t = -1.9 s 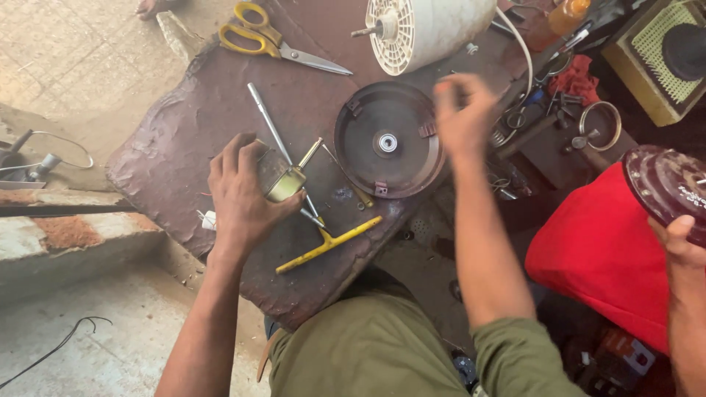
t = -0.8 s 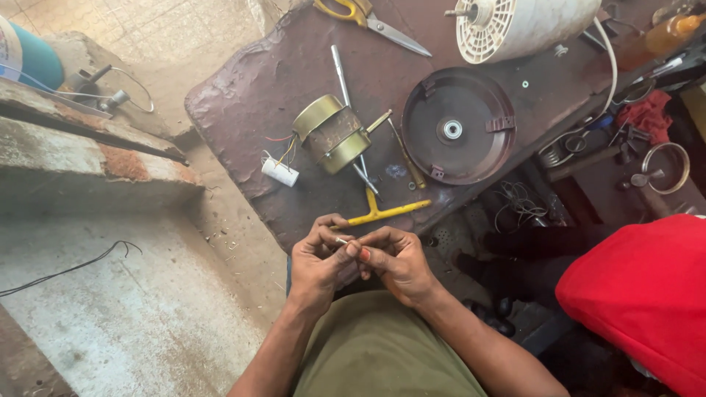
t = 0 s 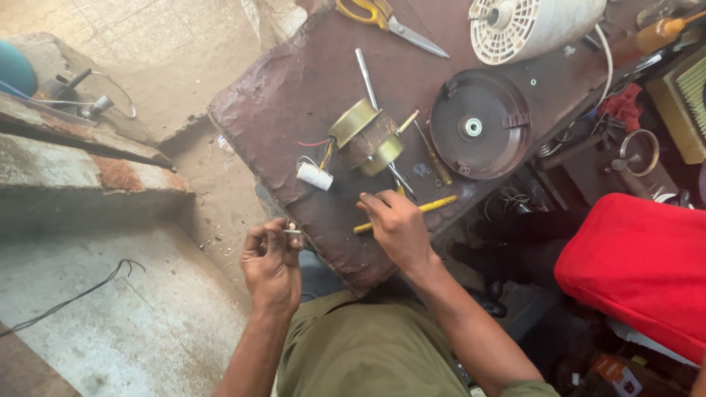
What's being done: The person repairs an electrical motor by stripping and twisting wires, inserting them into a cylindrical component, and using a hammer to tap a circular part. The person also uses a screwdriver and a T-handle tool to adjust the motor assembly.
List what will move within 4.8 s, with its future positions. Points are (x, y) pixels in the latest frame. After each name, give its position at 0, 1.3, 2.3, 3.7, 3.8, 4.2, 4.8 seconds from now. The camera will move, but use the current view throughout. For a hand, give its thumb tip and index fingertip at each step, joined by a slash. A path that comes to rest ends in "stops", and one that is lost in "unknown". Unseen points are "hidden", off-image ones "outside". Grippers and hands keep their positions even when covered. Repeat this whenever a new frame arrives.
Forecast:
brass-coloured electric motor with capacitor: (366, 138) (333, 163) (349, 178) (354, 159) (353, 159) (352, 159) (346, 155)
thin metal bolt: (291, 230) (301, 172) (348, 175) hidden hidden hidden hidden
left hand: (272, 232)/(277, 230) (285, 163)/(294, 156) (333, 183)/(330, 152) (363, 195)/(360, 130) (363, 195)/(359, 129) (363, 197)/(358, 127) (357, 190)/(353, 129)
right hand: (361, 210)/(362, 197) (334, 142)/(316, 147) (369, 162)/(345, 158) (380, 171)/(385, 161) (380, 170)/(384, 160) (380, 170)/(383, 162) (377, 166)/(382, 158)

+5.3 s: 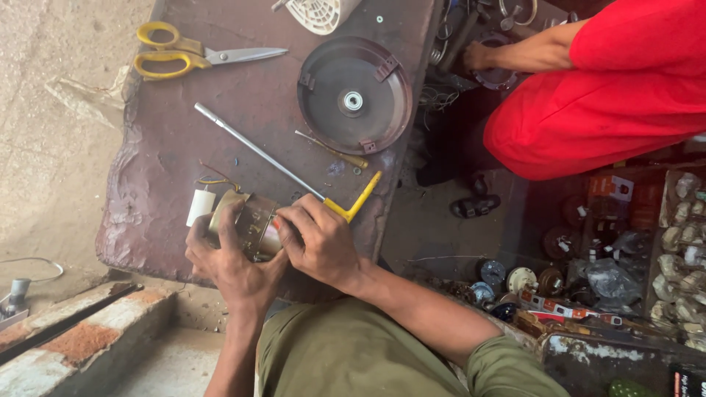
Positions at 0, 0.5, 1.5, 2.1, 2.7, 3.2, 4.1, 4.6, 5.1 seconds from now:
brass-coloured electric motor with capacitor: (249, 225) (248, 226) (249, 223) (249, 222) (247, 220) (255, 222) (262, 215) (299, 199) hidden
maroon round fan cover with flanged rim: (494, 68) (494, 68) (494, 68) (494, 68) (494, 68) (494, 68) (494, 68) (494, 68) (520, 188)
left hand: (282, 237)/(233, 203) (287, 248)/(228, 202) (288, 244)/(233, 203) (287, 244)/(234, 200) (277, 233)/(233, 197) (281, 226)/(246, 192) (294, 236)/(252, 190) (340, 214)/(295, 173) (535, 161)/(509, 141)
right hand: (277, 223)/(282, 212) (280, 221)/(280, 215) (275, 220)/(275, 210) (280, 218)/(282, 208) (277, 223)/(282, 212) (285, 223)/(292, 216) (299, 219)/(302, 209) (521, 184)/(503, 184) (525, 211)/(516, 201)

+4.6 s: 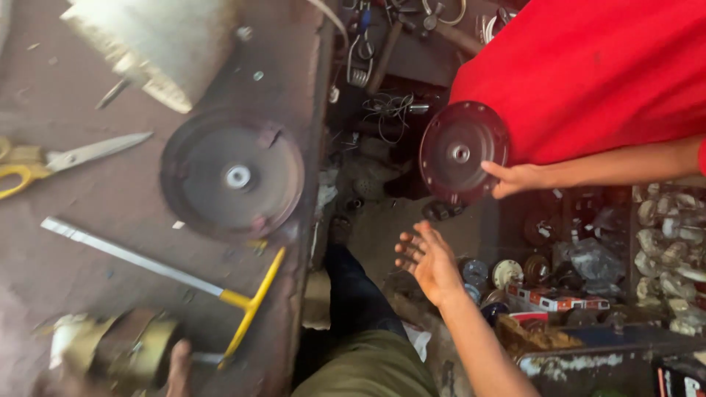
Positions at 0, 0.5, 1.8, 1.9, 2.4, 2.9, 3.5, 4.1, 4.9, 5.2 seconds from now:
maroon round fan cover with flanged rim: (463, 152) (444, 204) (405, 103) (398, 82) (423, 45) (422, 36) (420, 46) (416, 54) (413, 53) (411, 49)
ball-peen hammer with light wooden handle: (459, 39) (459, 39) (424, 36) (407, 66) (439, 125) (437, 65) (434, 64) (435, 45) (431, 49) (425, 59)
left hand: (195, 339)/(118, 318) (426, 195)/(401, 175) (393, 105)/(386, 106) (398, 87)/(391, 88) (410, 43)/(398, 33) (406, 31)/(403, 10) (400, 28)/(399, 26) (396, 34)/(394, 33) (392, 33)/(390, 32) (391, 31)/(389, 32)
right hand: (426, 218)/(413, 218) (447, 239)/(440, 225) outside (428, 21)/(434, 22) (477, 20)/(486, 22) (427, 70)/(427, 76) (425, 74)/(425, 77) (426, 53)/(428, 57) (425, 54)/(426, 56) (421, 68)/(423, 70)

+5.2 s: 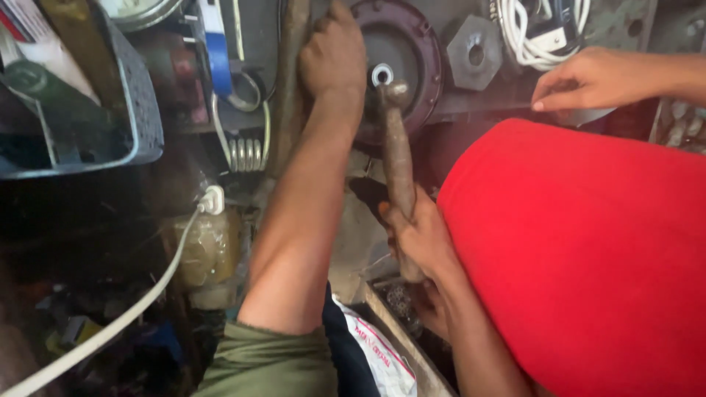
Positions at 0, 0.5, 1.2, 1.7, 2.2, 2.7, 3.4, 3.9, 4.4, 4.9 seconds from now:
ball-peen hammer with light wooden handle: (399, 168) (395, 156) (394, 140) (420, 143) (409, 143) (431, 142) (406, 144) (409, 147) (422, 143) (421, 161)
right hand: (384, 212)/(391, 200) (390, 201)/(397, 189) (393, 184)/(395, 176) (412, 186)/(412, 177) (399, 178)/(404, 172) (414, 162)/(416, 170) (407, 161)/(411, 173) (408, 164)/(415, 176) (413, 158)/(419, 167) (411, 165)/(415, 177)

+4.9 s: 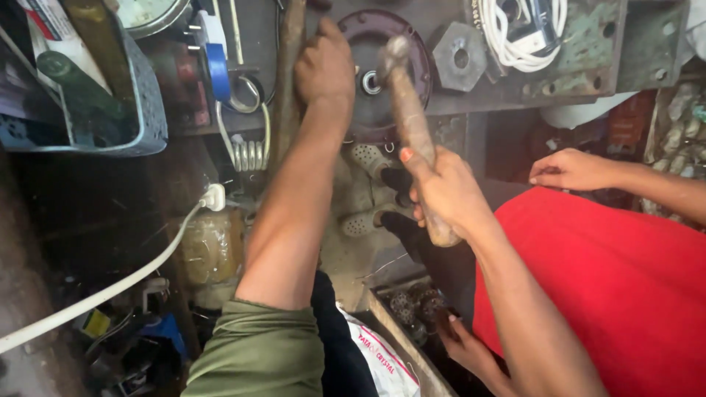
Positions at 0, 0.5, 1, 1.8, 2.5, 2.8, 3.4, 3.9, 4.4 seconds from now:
ball-peen hammer with light wooden handle: (413, 130) (416, 157) (441, 173) (492, 205) hidden hidden (325, 254) stops
left hand: (330, 35)/(326, 34) (340, 43)/(327, 28) (341, 179)/(296, 150) outside outside outside outside outside outside
right hand: (405, 154)/(409, 166) (410, 191)/(413, 196) (334, 379)/(335, 349) (442, 293)/(513, 257) outside outside outside outside outside

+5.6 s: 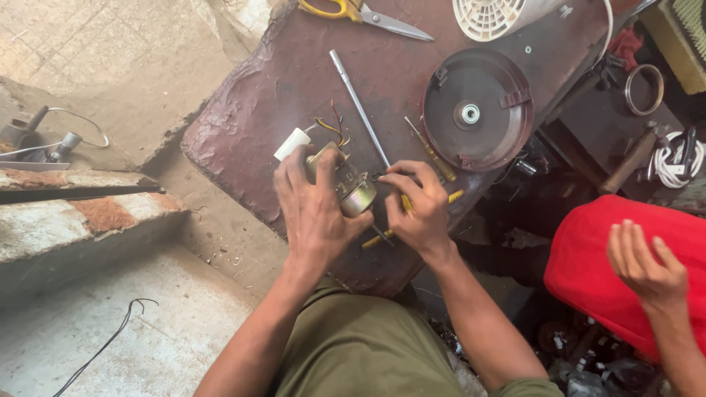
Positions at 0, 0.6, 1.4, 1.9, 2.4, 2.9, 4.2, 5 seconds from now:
brass-coloured electric motor with capacitor: (343, 181) (342, 178) (332, 168) (331, 164) (332, 171) (339, 170) (339, 165) (342, 165)
yellow T-handle wrench: (379, 149) (379, 149) (379, 149) (379, 149) (379, 149) (379, 149) (400, 158) (440, 275)
left hand: (366, 213)/(334, 148) (372, 198)/(335, 143) (370, 181)/(345, 138) (369, 193)/(348, 140) (368, 195)/(342, 138) (367, 198)/(341, 136) (368, 192)/(344, 133) (369, 187)/(340, 131)
right hand: (390, 187)/(382, 176) (372, 177)/(375, 175) (374, 179)/(378, 171) (425, 169)/(437, 159) (619, 153)/(631, 128) (383, 197)/(380, 169) (426, 196)/(433, 189) (462, 310)/(464, 289)

